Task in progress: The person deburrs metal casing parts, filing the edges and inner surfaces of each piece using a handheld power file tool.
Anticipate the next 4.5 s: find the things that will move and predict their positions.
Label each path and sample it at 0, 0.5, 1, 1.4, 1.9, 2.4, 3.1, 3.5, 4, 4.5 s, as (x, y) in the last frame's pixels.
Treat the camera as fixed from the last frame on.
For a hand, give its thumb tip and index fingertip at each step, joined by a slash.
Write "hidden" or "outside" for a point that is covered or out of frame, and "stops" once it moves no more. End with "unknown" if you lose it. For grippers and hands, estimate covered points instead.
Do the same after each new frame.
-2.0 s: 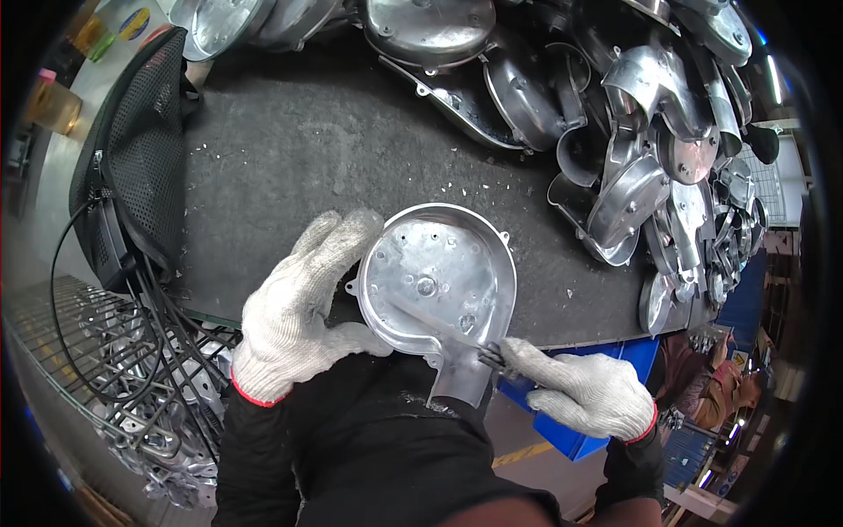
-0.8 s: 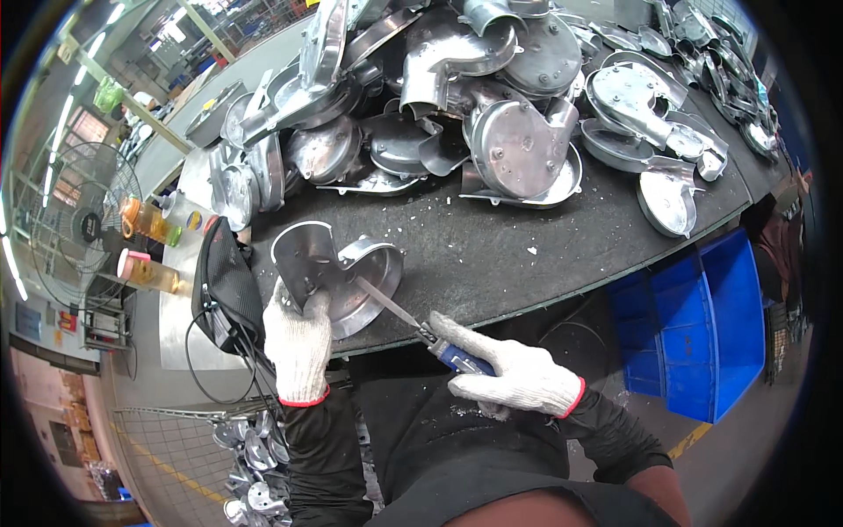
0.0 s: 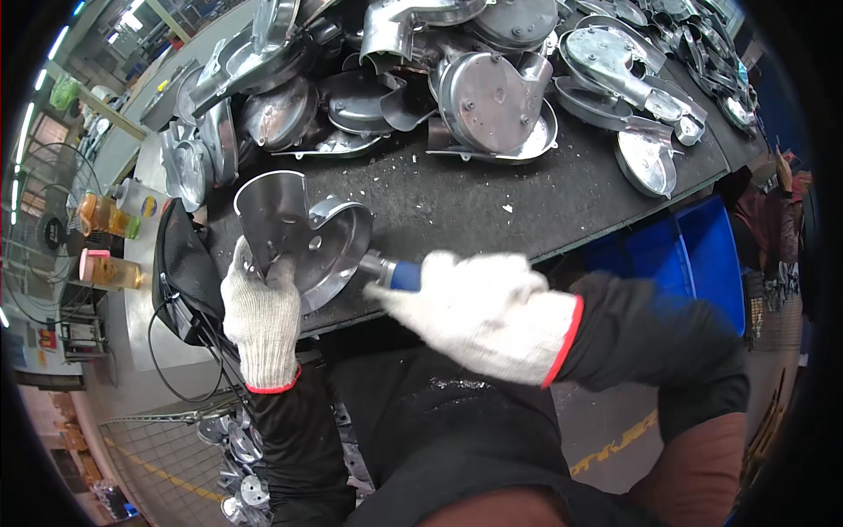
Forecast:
silver metal casing with spout: (303, 241) (299, 256) (295, 253) (303, 261) (294, 270) (295, 265) (291, 265) (308, 259) (351, 222) (294, 279)
blue handheld power file: (406, 275) (423, 324) (413, 297) (433, 269) (415, 327) (434, 270) (410, 324) (427, 315) (517, 340) (475, 350)
left hand: (283, 259)/(266, 233) (276, 282)/(260, 254) (277, 273)/(255, 253) (279, 286)/(265, 253) (280, 277)/(259, 267) (279, 284)/(255, 273) (282, 274)/(260, 262) (281, 282)/(265, 251) (348, 260)/(312, 238) (253, 290)/(229, 258)
right hand: (421, 309)/(374, 283) (413, 306)/(396, 284) (439, 335)/(385, 293) (461, 298)/(404, 264) (417, 320)/(397, 292) (451, 296)/(389, 258) (420, 369)/(420, 271) (448, 339)/(424, 290) (539, 354)/(512, 307) (480, 392)/(472, 315)

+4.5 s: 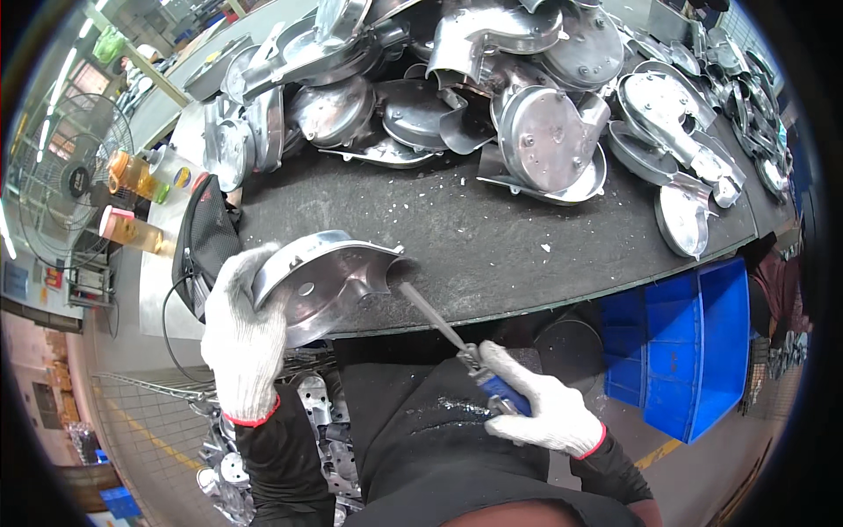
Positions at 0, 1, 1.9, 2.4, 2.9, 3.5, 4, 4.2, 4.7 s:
silver metal casing with spout: (327, 283) (329, 265) (356, 258) (354, 261) (358, 263) (344, 267) (343, 267) (347, 268) (354, 278)
blue handheld power file: (490, 381) (439, 299) (477, 294) (464, 319) (467, 316) (467, 339) (462, 318) (482, 305) (464, 348)
left hand: (282, 287)/(263, 251) (290, 252)/(275, 214) (314, 248)/(311, 206) (294, 262)/(295, 225) (297, 261)/(300, 214) (278, 276)/(284, 227) (284, 270)/(284, 223) (288, 274)/(291, 222) (291, 306)/(299, 243)
right hand: (488, 422)/(493, 346) (465, 341)/(410, 291) (483, 353)/(440, 292) (475, 342)/(453, 283) (470, 347)/(438, 284) (474, 343)/(454, 311) (463, 372)/(440, 300) (493, 349)/(458, 293) (475, 385)/(468, 308)

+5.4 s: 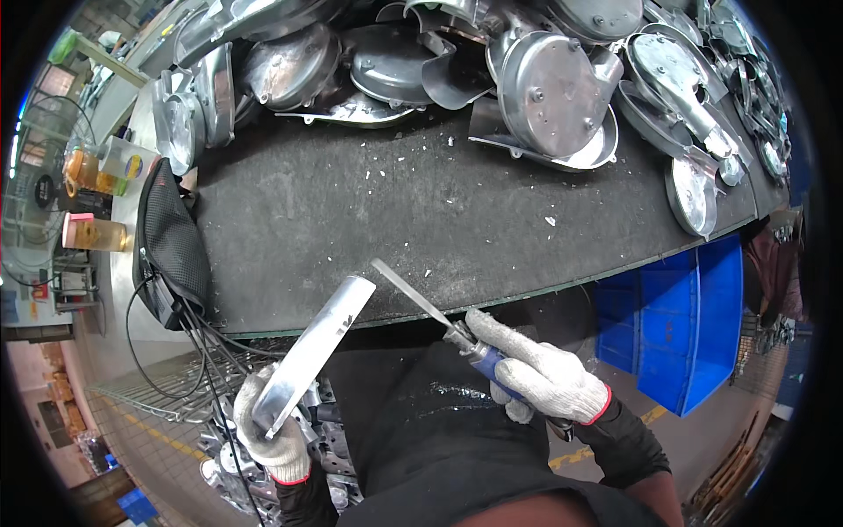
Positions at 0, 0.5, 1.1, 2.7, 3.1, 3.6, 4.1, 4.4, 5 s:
silver metal casing with spout: (314, 353) (310, 361) (313, 358) (315, 342) (317, 347) (326, 354) (332, 356) (331, 355) (321, 320)
blue handheld power file: (483, 358) (482, 372) (469, 377) (498, 327) (489, 331) (473, 380) (473, 454) (462, 480) (534, 366)
left hand: (265, 411)/(251, 384) (277, 402)/(243, 389) (280, 400)/(248, 383) (266, 400)/(244, 374) (275, 399)/(251, 377) (286, 412)/(262, 377) (294, 415)/(273, 381) (301, 415)/(271, 376) (295, 360)/(259, 303)
right hand: (503, 368)/(481, 321) (509, 384)/(470, 336) (488, 393)/(453, 331) (516, 372)/(478, 322) (517, 376)/(487, 315) (508, 421)/(472, 364) (493, 488)/(455, 418) (481, 494)/(434, 440) (544, 418)/(501, 371)

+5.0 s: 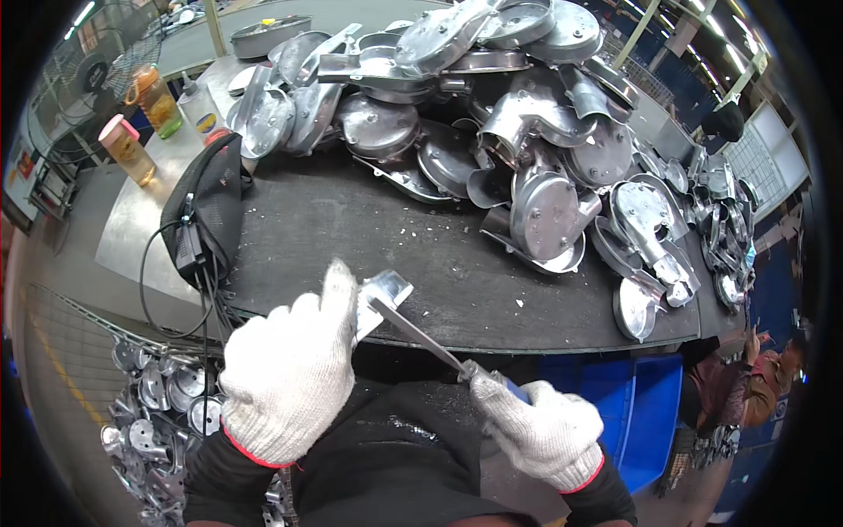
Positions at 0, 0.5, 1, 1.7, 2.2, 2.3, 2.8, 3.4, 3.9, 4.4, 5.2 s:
silver metal casing with spout: (371, 303) (381, 299) (384, 284) (431, 303) (322, 324) (319, 324) (329, 328) (351, 322) (355, 323) (369, 323) (393, 315)
blue handheld power file: (498, 385) (486, 415) (484, 388) (514, 386) (458, 394) (458, 403) (467, 411) (505, 373) (488, 399) (495, 402) (463, 430)
left hand: (331, 330)/(332, 274) (337, 324)/(339, 272) (363, 310)/(354, 240) (348, 302)/(365, 277) (267, 362)/(267, 338) (262, 365)/(260, 340) (270, 362)/(267, 337) (277, 370)/(285, 335) (279, 380)/(292, 336) (285, 376)/(301, 338) (322, 373)/(328, 331)
right hand: (497, 434)/(476, 380) (501, 432)/(481, 371) (482, 429)/(481, 347) (509, 413)/(529, 354) (473, 423)/(466, 359) (468, 429)/(457, 367) (481, 427)/(450, 378) (504, 419)/(488, 365) (502, 419)/(487, 367) (503, 423)/(493, 367) (475, 448)/(458, 394)

